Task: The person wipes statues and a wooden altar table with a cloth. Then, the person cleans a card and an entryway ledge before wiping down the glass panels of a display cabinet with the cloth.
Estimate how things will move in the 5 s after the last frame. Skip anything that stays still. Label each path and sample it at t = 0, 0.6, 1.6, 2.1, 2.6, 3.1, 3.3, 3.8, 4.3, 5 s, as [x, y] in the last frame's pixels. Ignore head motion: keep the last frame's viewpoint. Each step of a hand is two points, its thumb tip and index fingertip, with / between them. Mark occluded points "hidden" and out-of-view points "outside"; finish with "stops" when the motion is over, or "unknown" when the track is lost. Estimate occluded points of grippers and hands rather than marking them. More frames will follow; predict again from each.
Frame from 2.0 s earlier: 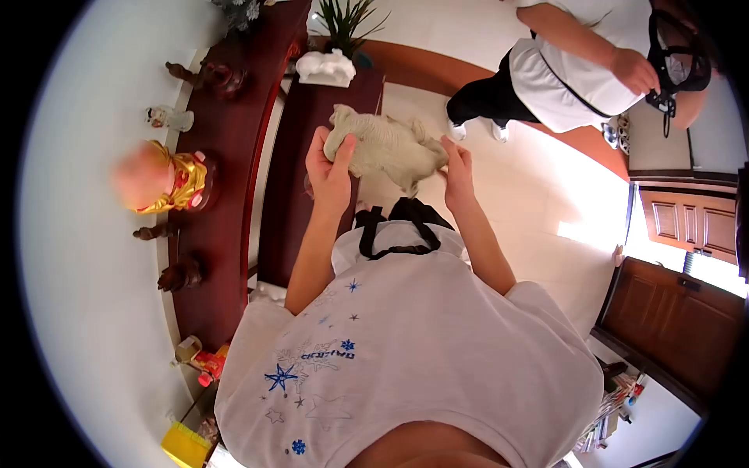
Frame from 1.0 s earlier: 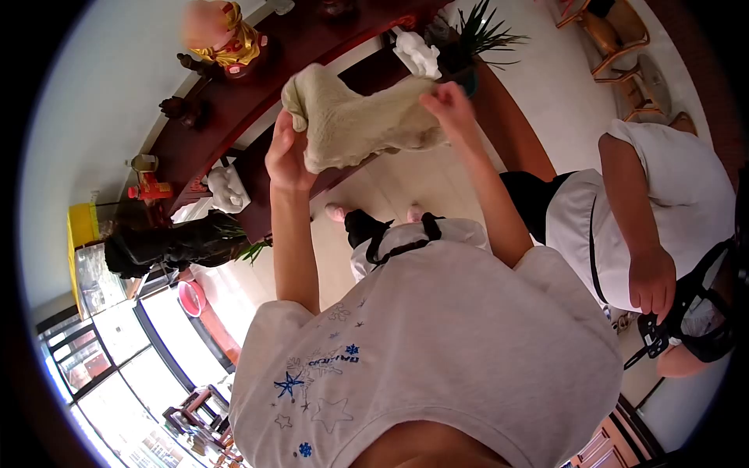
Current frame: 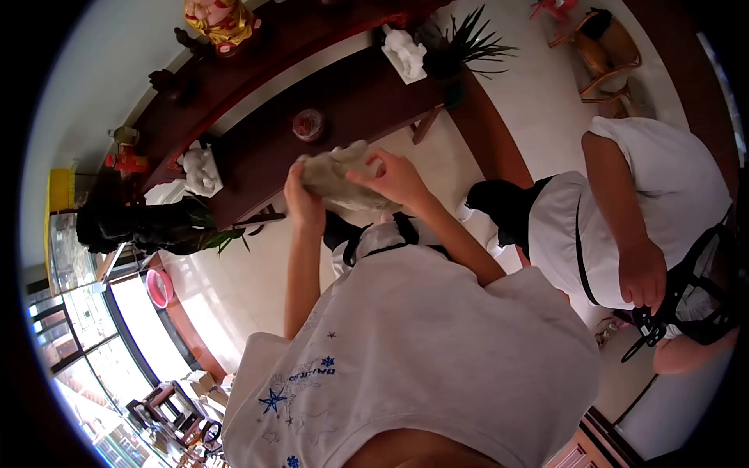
beige cleaning cloth: [342, 178] [349, 175] [330, 192] [340, 158] [367, 163] [351, 153] [352, 158] [376, 172] [283, 194] [414, 131]
left hand: [299, 165]/[311, 159] [316, 178]/[315, 181] [292, 177]/[291, 165] [288, 175]/[280, 160] [293, 154]/[285, 154] [316, 158]/[330, 144] [340, 180]/[335, 139] [374, 160]/[372, 144] [303, 138]/[318, 122] [255, 194]/[270, 186]
right hand: [353, 176]/[371, 171] [383, 153]/[367, 149] [360, 182]/[362, 181] [400, 133]/[403, 131] [393, 121]/[411, 120] [359, 143]/[372, 135] [370, 135]/[344, 104] [379, 180]/[367, 144] [219, 195]/[210, 170] [167, 229]/[159, 216]

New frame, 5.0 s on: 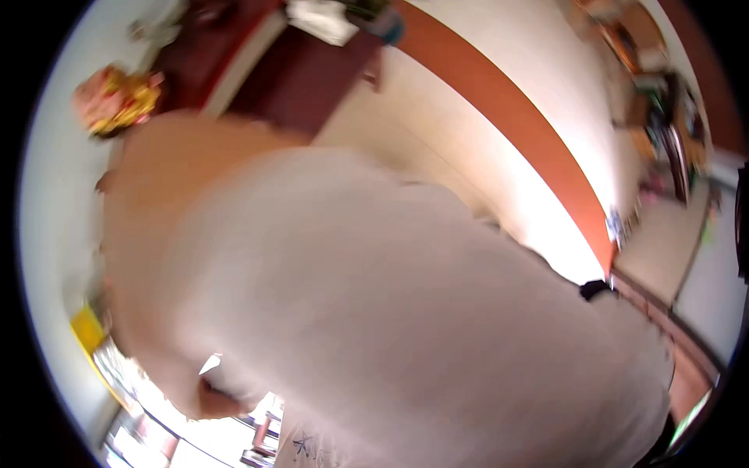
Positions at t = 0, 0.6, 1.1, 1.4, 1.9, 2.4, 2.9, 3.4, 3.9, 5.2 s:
beige cleaning cloth: [363, 110] [424, 47] [307, 1] outside outside outside [326, 0] [327, 1] [329, 7] outside
left hand: [241, 245]/[251, 230] [242, 178]/[252, 166] [354, 24]/[321, 35] [344, 17]/[331, 27] [345, 19]/[331, 29] [347, 19]/[333, 30] [347, 20]/[331, 28] [346, 17]/[329, 28] [347, 17]/[328, 29] [337, 21]/[318, 39]
right hand: [183, 340]/[171, 329] [410, 36]/[423, 31] [303, 15]/[296, 2] outside/[312, 1] outside outside [336, 7]/[331, 6] [336, 3]/[325, 3] [337, 1]/[328, 2] outside

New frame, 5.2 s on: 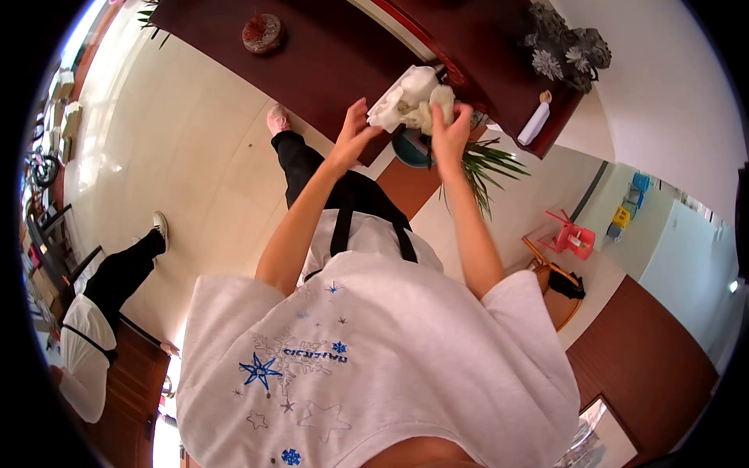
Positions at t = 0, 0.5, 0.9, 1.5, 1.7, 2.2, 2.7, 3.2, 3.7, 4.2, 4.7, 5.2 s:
beige cleaning cloth: [431, 110] [382, 115] [356, 131] [378, 40] [364, 87] [376, 143] [395, 55] [311, 68] [290, 54] outside [353, 8] outside
left hand: [378, 126]/[364, 99] [387, 137]/[394, 115] [355, 144]/[347, 123] [373, 58]/[388, 43] [350, 109]/[366, 102] [376, 156]/[383, 150] [390, 76]/[401, 64] [316, 93]/[321, 76] [227, 81]/[223, 68] [175, 28]/[184, 38] [175, 31]/[185, 40] [174, 35]/[188, 42]
right hand: [434, 107]/[450, 106] [408, 124]/[411, 101] [405, 120]/[409, 96] [400, 118]/[406, 93] [403, 117]/[409, 93] [403, 115]/[410, 91] [396, 118]/[408, 91] [317, 99]/[330, 74] [298, 73]/[301, 57] [279, 8]/outside [353, 19]/[364, 10] [296, 13]/[285, 5]

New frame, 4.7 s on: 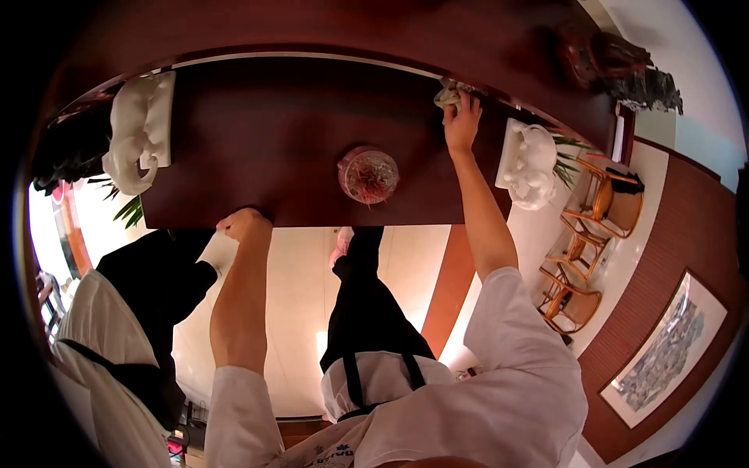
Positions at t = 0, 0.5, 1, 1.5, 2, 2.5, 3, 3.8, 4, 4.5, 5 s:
beige cleaning cloth: [453, 95] [366, 121] [432, 173] [463, 194] [409, 162] [461, 202] [446, 214] [446, 214] [436, 210] [360, 233] [352, 223]
left hand: [219, 229]/[233, 221] [220, 231]/[238, 219] [226, 215]/[240, 214] [253, 226]/[239, 227] [248, 234]/[239, 229] [239, 212]/[241, 218] [221, 228]/[237, 215] [223, 232]/[239, 218] [222, 231]/[238, 217] [220, 229]/[239, 220] [220, 223]/[239, 219]
right hand: [450, 104]/[458, 89] [390, 129]/[370, 125] [436, 181]/[435, 168] [457, 206]/[457, 189] [408, 184]/[415, 158] [452, 216]/[466, 199] [346, 211]/[398, 171] [381, 200]/[390, 147] [423, 203]/[444, 181] [373, 213]/[383, 206] [358, 206]/[371, 208]

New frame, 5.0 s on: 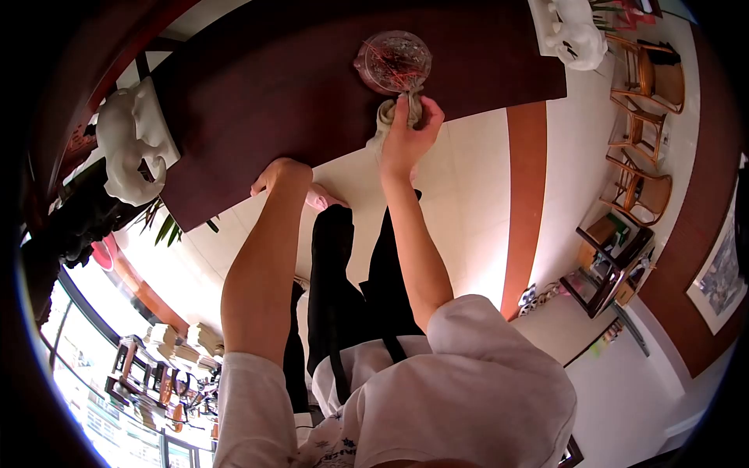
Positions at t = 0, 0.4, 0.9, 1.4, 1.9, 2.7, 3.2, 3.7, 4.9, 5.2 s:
beige cleaning cloth: [396, 117] [359, 141] [369, 175] [364, 97] [386, 113] [464, 100] [462, 89] [410, 19] [347, 60] [348, 69]
left hand: [253, 189]/[275, 179] [251, 183]/[271, 178] [371, 189]/[343, 158] [368, 103]/[344, 77] [409, 113]/[376, 98] [404, 110]/[355, 84] [406, 91]/[368, 46] [407, 91]/[368, 43] [332, 36]/[347, 23] [337, 68]/[343, 48]
right hand: [397, 101]/[413, 100] [353, 126]/[374, 120] [371, 160]/[387, 130] [418, 94]/[406, 22] [418, 92]/[397, 29] [454, 108]/[460, 88] [440, 80]/[445, 68] [381, 25]/[372, 13] [392, 99]/[426, 23] [392, 99]/[422, 26]

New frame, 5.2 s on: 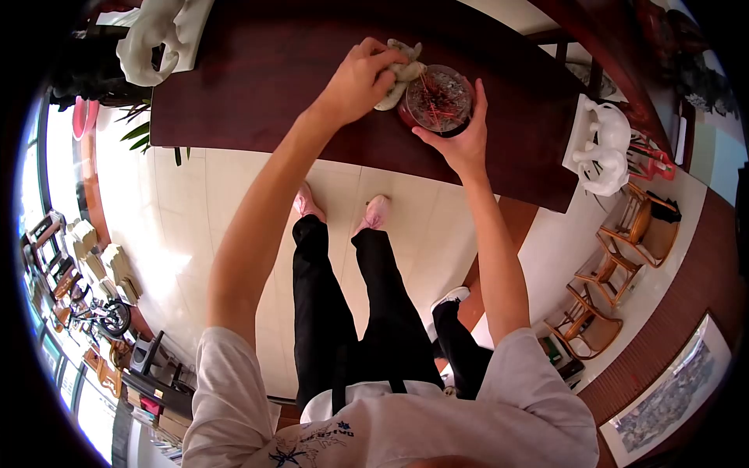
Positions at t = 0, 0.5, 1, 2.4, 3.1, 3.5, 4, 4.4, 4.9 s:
beige cleaning cloth: [399, 73] [386, 119] [341, 99] [403, 62] [418, 51] [479, 60] [486, 66] [509, 40] [455, 5]
round incense burner with red sticks: [437, 99] [438, 97] [437, 98] [437, 98] [433, 114] stops
left hand: [385, 71]/[402, 57] [385, 147]/[391, 124] [344, 130]/[346, 101] [380, 94]/[404, 75] [380, 57]/[422, 58] [443, 51]/[474, 66] [458, 56]/[488, 70] [493, 45]/[516, 42] [459, 9]/outside
right hand: [416, 130]/[482, 79] [416, 129]/[480, 82] [443, 152]/[501, 121] [464, 157]/[499, 133] [434, 147]/[476, 88] [497, 142]/[526, 116] stops

